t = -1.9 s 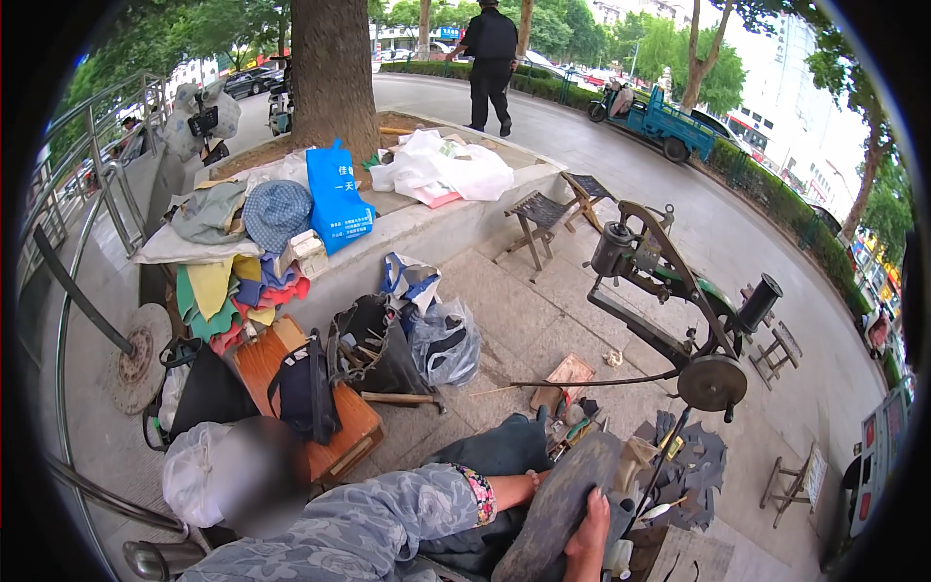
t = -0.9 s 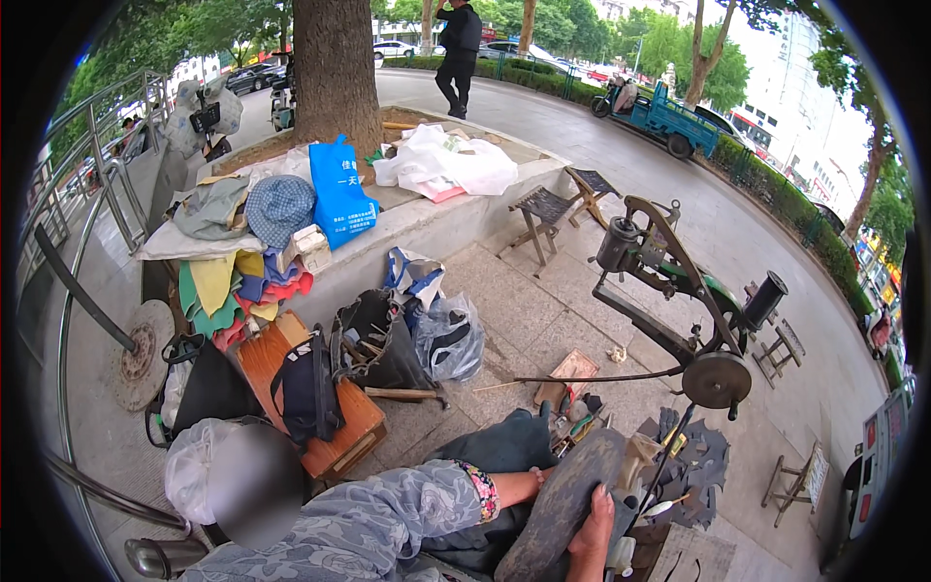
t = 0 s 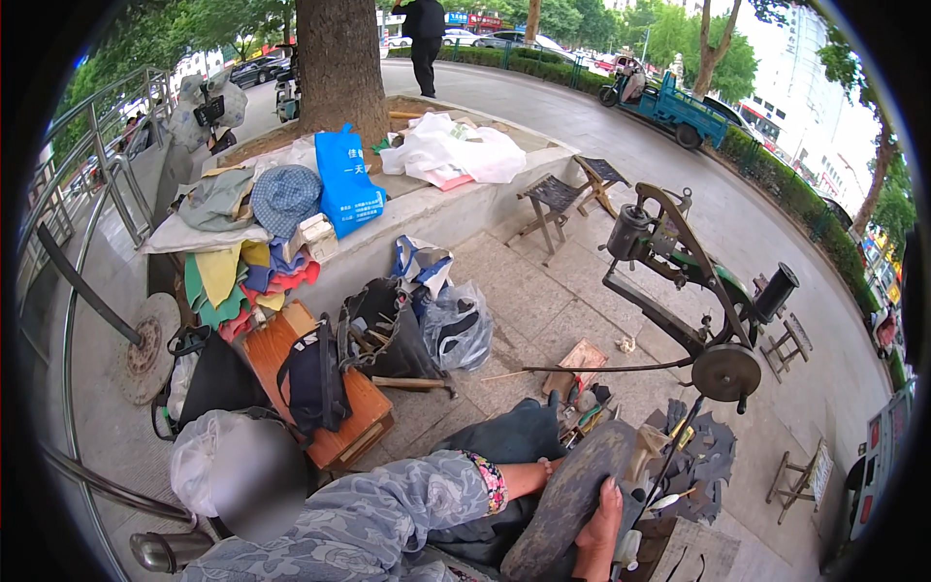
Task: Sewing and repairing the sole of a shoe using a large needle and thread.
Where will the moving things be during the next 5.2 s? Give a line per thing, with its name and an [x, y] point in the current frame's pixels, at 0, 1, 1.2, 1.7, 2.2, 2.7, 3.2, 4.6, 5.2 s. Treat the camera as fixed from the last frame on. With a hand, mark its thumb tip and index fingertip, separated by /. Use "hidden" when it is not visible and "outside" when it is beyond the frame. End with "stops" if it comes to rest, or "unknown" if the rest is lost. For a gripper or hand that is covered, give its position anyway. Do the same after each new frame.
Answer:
shoe with worn dark gray sole: [570, 499] [571, 498] [571, 499] [571, 500] [573, 502] [565, 501] [570, 493] [592, 555] [586, 550]
metal tweezers: hidden hidden hidden hidden [578, 423] hidden hidden [583, 488] [586, 542]
left hand: [597, 464]/[610, 471] [601, 461]/[612, 471] [600, 461]/[611, 472] [595, 428]/[599, 437] [575, 433]/[581, 419] [581, 453]/[592, 433] [577, 437]/[590, 422] [570, 489]/[566, 481] [572, 541]/[564, 531]
right hand: [614, 477]/[595, 465] [613, 478]/[594, 465] [613, 479]/[594, 467] [588, 491]/[592, 471] [590, 492]/[599, 474] [577, 489]/[585, 470] [596, 484]/[603, 462] [606, 545]/[639, 528] unknown

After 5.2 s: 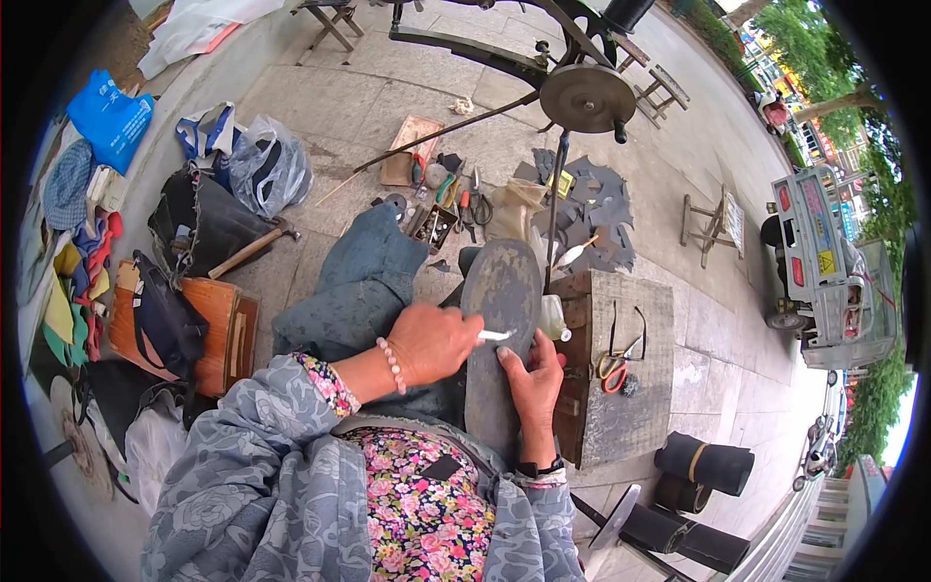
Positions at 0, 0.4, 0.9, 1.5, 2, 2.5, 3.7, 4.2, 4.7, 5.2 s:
metal tweezers: [492, 335] [483, 337] [476, 317] [499, 348] [492, 316] [502, 346] [482, 293] [494, 320] [480, 288] [493, 321]
left hand: [476, 339]/[460, 332] [465, 338]/[446, 331] [462, 327]/[447, 313] [466, 350]/[491, 332] [467, 337]/[487, 317] [473, 351]/[490, 332] [459, 316]/[472, 295] [466, 332]/[482, 310] [462, 315]/[473, 291] [465, 331]/[479, 309]

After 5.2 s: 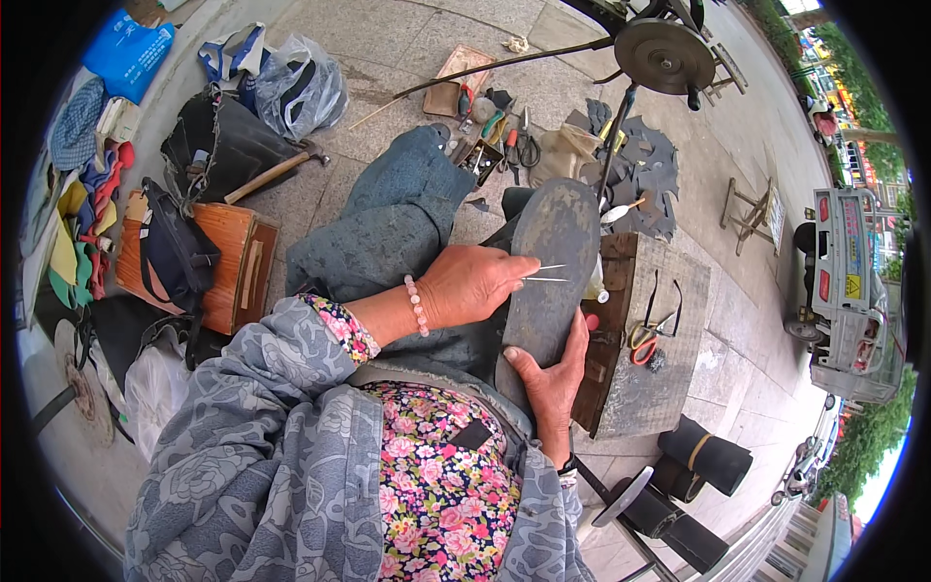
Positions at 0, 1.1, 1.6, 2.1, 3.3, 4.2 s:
metal tweezers: [541, 272] [534, 248] [537, 260] stops

